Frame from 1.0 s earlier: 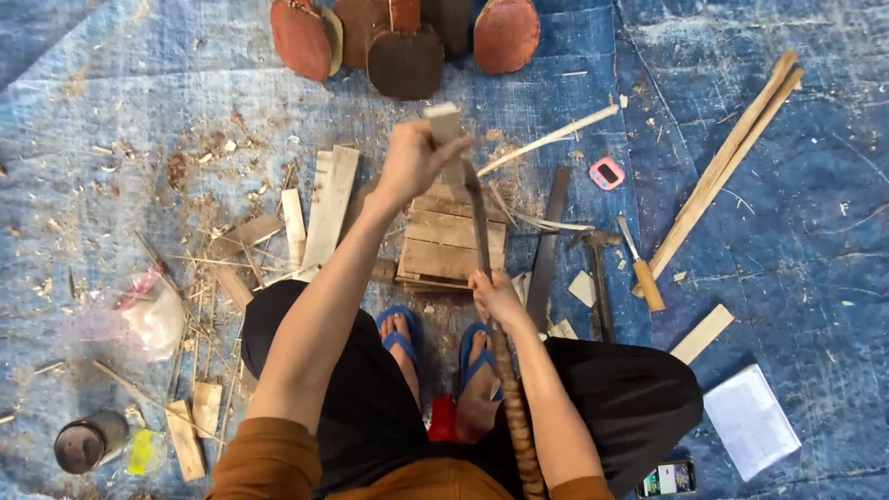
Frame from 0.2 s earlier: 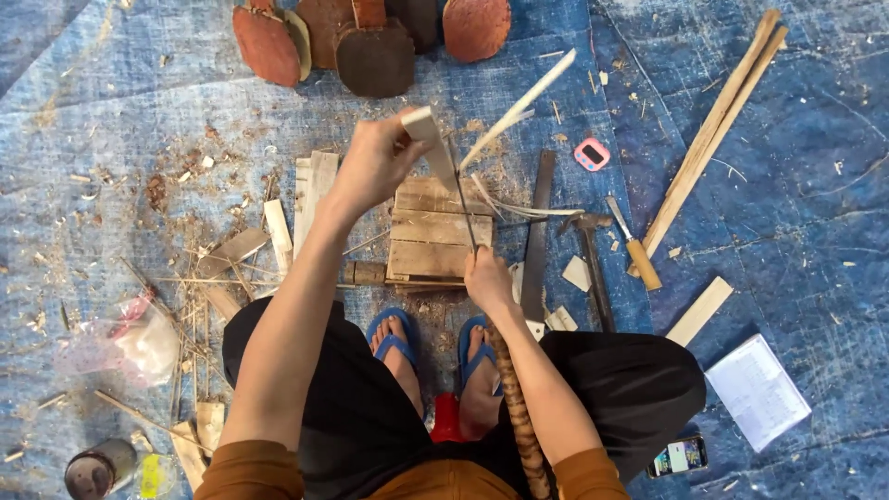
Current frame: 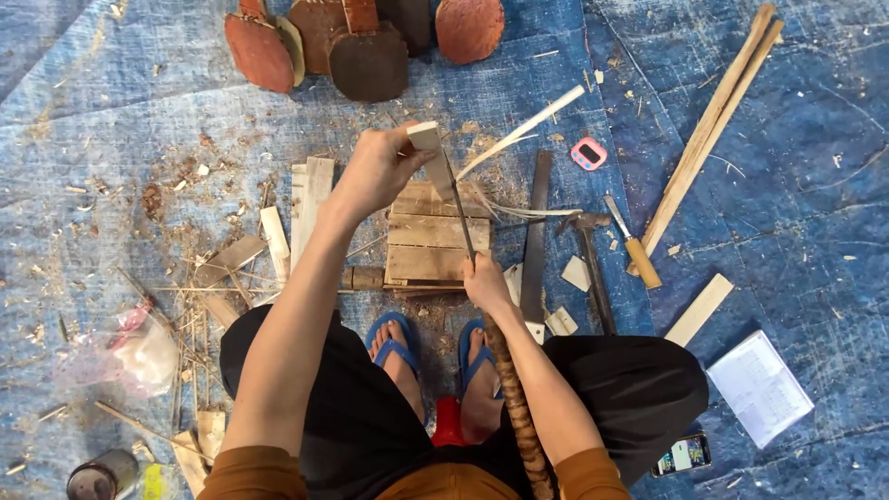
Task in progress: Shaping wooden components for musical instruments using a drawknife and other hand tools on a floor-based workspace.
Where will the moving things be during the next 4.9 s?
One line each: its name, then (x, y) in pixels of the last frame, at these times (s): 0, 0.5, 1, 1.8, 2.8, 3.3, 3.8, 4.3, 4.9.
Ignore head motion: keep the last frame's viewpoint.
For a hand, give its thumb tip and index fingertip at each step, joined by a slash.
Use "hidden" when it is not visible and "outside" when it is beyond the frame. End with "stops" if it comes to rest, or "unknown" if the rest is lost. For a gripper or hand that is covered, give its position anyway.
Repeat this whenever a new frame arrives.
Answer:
pale wooden slat: (436, 160) (433, 163) (432, 157) (421, 159) (420, 163) (415, 157) (414, 164) stops
left hand: (429, 155)/(430, 148) (426, 162)/(426, 160) (416, 152)/(416, 150) (405, 150)/(404, 146) (401, 157)/(397, 158) (404, 157)/(401, 160) (400, 170)/(405, 161) (397, 168)/(402, 161) (396, 162)/(398, 161)
right hand: (469, 255)/(465, 274) (466, 254)/(460, 271) (466, 249)/(466, 264) (471, 261)/(471, 275) (473, 254)/(476, 260) (476, 258)/(477, 261) (477, 249)/(473, 262) (464, 248)/(465, 247) (459, 252)/(461, 250)

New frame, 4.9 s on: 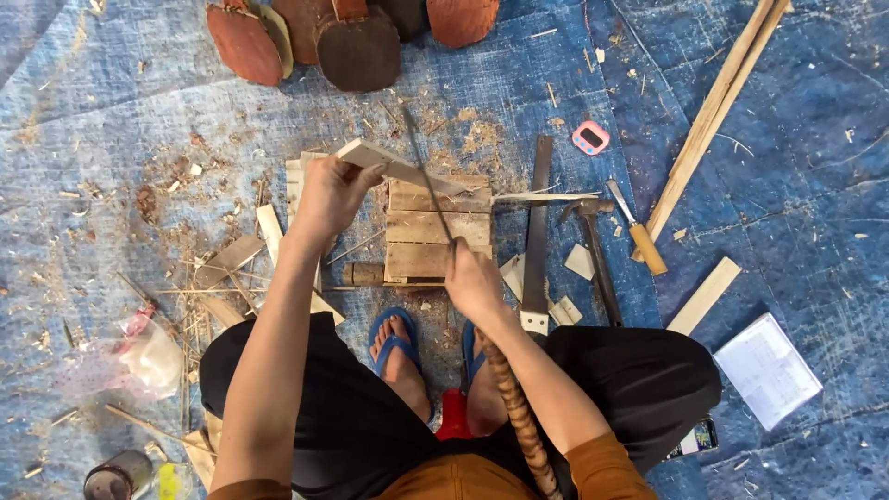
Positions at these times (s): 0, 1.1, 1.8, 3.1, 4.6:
pale wooden slat: (401, 169) (397, 179) (337, 181) (324, 142) (356, 194)
long-handled hooked knife: (468, 282) (474, 305) (568, 294) (558, 277) (492, 316)
left hand: (382, 167)/(384, 166) (389, 181)/(380, 176) (206, 124)/(230, 115) (361, 182)/(370, 167) (342, 196)/(348, 162)
right hand: (454, 254)/(456, 251) (457, 290)/(442, 300) (537, 266)/(533, 236) (524, 246)/(527, 238) (464, 284)/(456, 263)

